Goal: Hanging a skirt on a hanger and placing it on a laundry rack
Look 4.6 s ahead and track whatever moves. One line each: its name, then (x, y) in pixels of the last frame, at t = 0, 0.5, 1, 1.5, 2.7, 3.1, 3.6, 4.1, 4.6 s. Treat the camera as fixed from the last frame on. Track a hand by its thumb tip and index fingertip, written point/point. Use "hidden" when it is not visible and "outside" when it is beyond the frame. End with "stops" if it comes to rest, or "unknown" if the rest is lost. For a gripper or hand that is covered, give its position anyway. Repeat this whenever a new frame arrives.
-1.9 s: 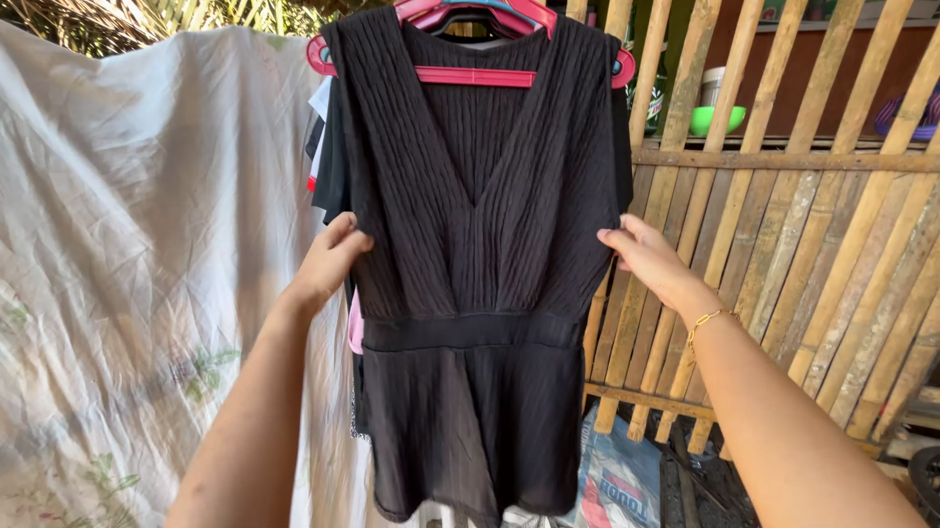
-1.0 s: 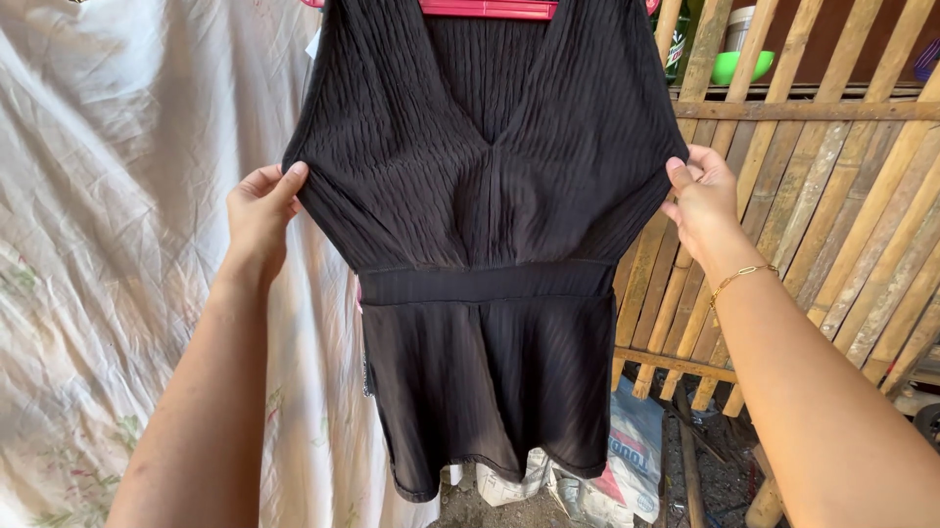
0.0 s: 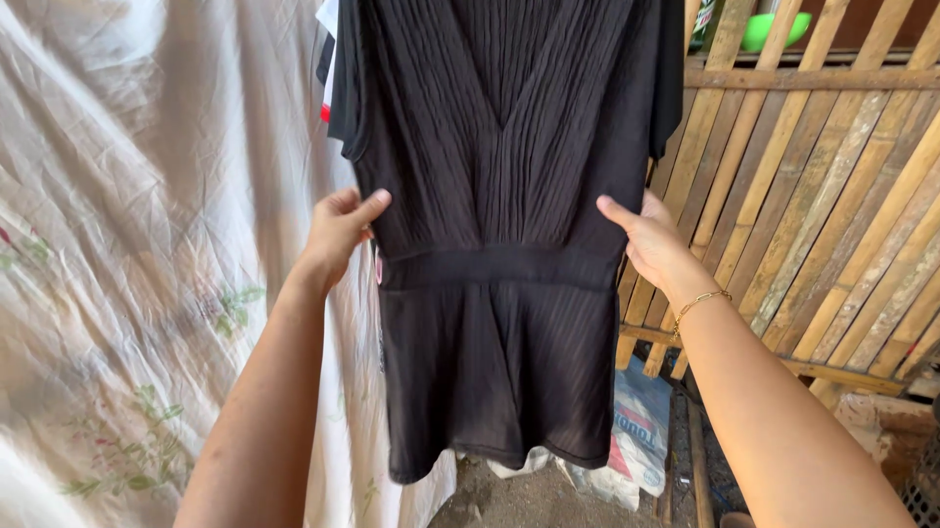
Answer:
black sleeveless V-neck romper: (496, 220) (498, 223) (492, 234) (478, 238) (486, 260) (484, 259) (487, 268) (493, 283) (486, 289)
left hand: (394, 193)/(380, 208) (394, 237)/(384, 242) (403, 237)/(395, 240) (403, 264)/(391, 265) (410, 297)/(401, 295) (392, 303)/(376, 293) (377, 320)/(377, 325) (395, 370)/(379, 375) (385, 434)/(375, 430)
right hand: (601, 194)/(613, 182) (617, 231)/(620, 239) (597, 223)/(597, 227) (570, 254)/(571, 258) (561, 282)/(586, 258) (570, 288)/(584, 272) (596, 313)/(596, 311) (583, 355)/(590, 348) (585, 411)/(603, 424)

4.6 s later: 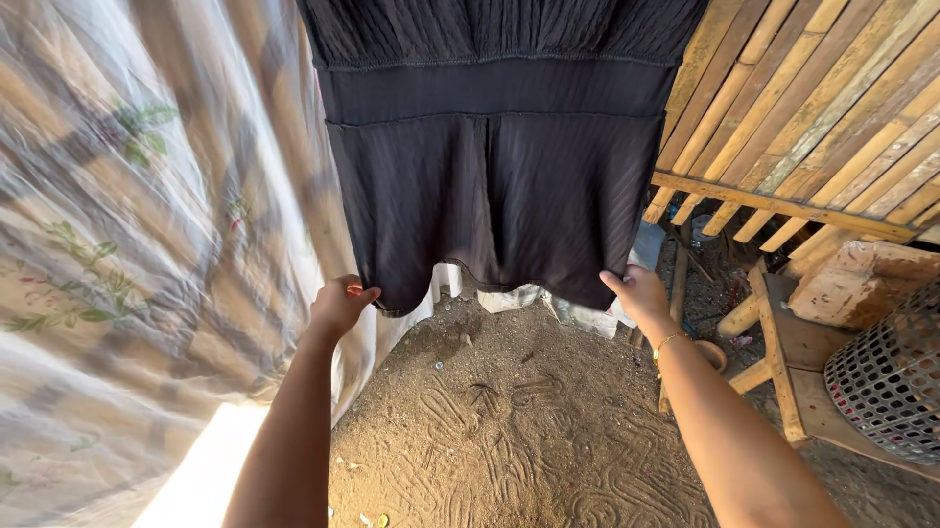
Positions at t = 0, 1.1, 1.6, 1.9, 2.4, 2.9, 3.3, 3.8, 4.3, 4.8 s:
black sleeveless V-neck romper: (495, 125) (482, 93) (489, 119) (498, 136) (478, 152) (483, 107) (483, 107) (485, 81) (492, 96) (457, 128)
left hand: (379, 292)/(369, 287) (353, 144)/(354, 146) (358, 213)/(357, 211) (372, 227)/(380, 234) (340, 216)/(346, 226) (395, 181)/(370, 183) (481, 125)/(464, 105) (493, 122)/(475, 101) (498, 144)/(489, 153) (482, 259)/(459, 273)
right hand: (597, 270)/(613, 282) (467, 128)/(472, 123) (486, 228)/(498, 242) (503, 252)/(508, 265) (534, 241)/(530, 252) (600, 195)/(597, 192) (622, 134)/(644, 119) (613, 123)/(611, 120) (612, 137)/(610, 148) (566, 218)/(571, 220)

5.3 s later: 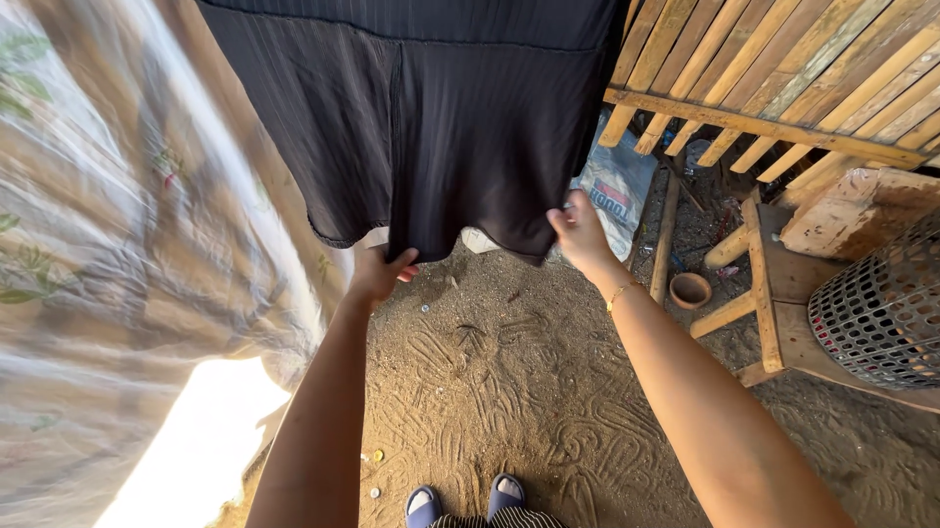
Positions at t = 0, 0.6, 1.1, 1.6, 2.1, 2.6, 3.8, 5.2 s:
black sleeveless V-neck romper: (426, 88) (473, 62) (468, 30) outside outside outside outside outside
left hand: (416, 253)/(412, 261) (361, 238)/(332, 232) (389, 192)/(365, 194) outside outside unknown
right hand: (551, 207)/(558, 198) (582, 211)/(608, 201) (571, 185)/(579, 193) (603, 38)/(631, 17) outside unknown

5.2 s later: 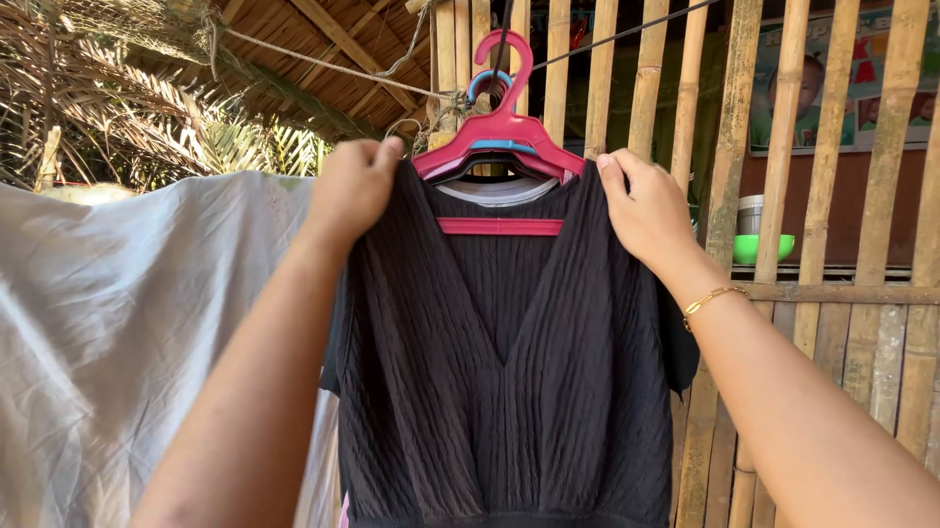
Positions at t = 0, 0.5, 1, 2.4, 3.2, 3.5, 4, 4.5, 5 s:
black sleeveless V-neck romper: (507, 381) (498, 389) (502, 391) (493, 390) (497, 392) (497, 387) (503, 364) (499, 361) (510, 386)
left hand: (398, 142)/(400, 161) (326, 166)/(340, 169) (345, 190)/(329, 198) (384, 161)/(390, 161) (458, 239)/(431, 149) (454, 249)/(434, 154) (454, 236)/(442, 158) (461, 238)/(441, 164) (397, 268)/(375, 276)
right hand: (604, 160)/(602, 179) (649, 172)/(652, 175) (647, 196)/(647, 210) (604, 169)/(595, 167) (545, 226)/(571, 147) (527, 247)/(545, 162) (524, 234)/(527, 161) (522, 236)/(531, 169) (622, 265)/(656, 239)

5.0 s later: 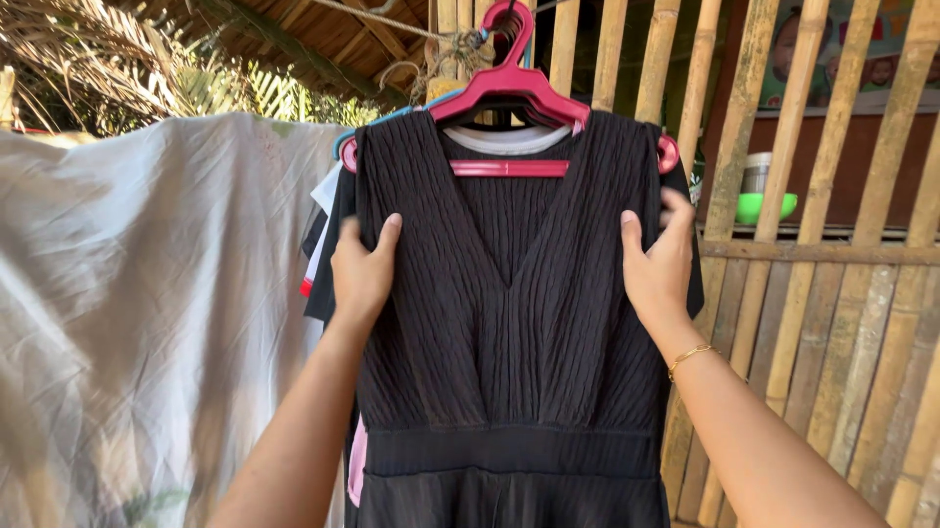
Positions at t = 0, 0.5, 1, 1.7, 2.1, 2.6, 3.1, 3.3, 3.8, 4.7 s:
black sleeveless V-neck romper: (511, 337) (514, 364) (512, 368) (506, 364) (498, 376) (498, 376) (498, 376) (498, 376) (498, 376) hidden
left hand: (396, 216)/(372, 225) (360, 261)/(355, 286) (378, 317)/(354, 317) (349, 307)/(323, 312) (416, 330)/(383, 267) (427, 337)/(407, 278) (595, 366)/(578, 304) (699, 399)/(684, 332) (929, 499)/(905, 418) outside
right hand: (629, 217)/(666, 190) (666, 252)/(665, 269) (633, 301)/(649, 293) (641, 307)/(650, 297) (610, 319)/(649, 252) (623, 345)/(643, 287) (830, 391)/(853, 317) outside outside outside

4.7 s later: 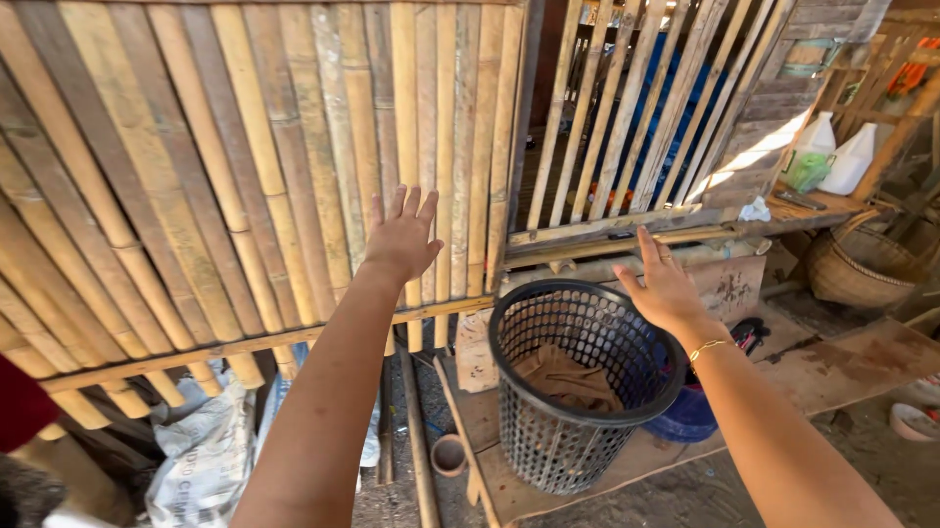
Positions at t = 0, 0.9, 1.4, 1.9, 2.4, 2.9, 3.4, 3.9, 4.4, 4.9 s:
tan brown garment: (564, 381) (564, 381) (564, 381) (564, 381) (559, 387) (562, 372) (572, 373) (577, 358) (578, 377) (578, 374)
left hand: (441, 244)/(433, 194) (515, 331)/(497, 298) (531, 370)/(520, 354) (527, 405)/(507, 399) (544, 430)/(515, 414) (571, 395)/(543, 393) (549, 378)/(539, 387) (556, 369)/(556, 388) (557, 379)/(550, 378) (545, 375)/(545, 370)
right hand: (615, 268)/(639, 229) (619, 318)/(616, 288) (604, 342)/(594, 321) (581, 367)/(568, 357) (566, 388)/(559, 384) (546, 357)/(554, 369) (568, 358)/(571, 371) (575, 342)/(578, 358) (550, 367)/(548, 369) (551, 374)/(551, 370)

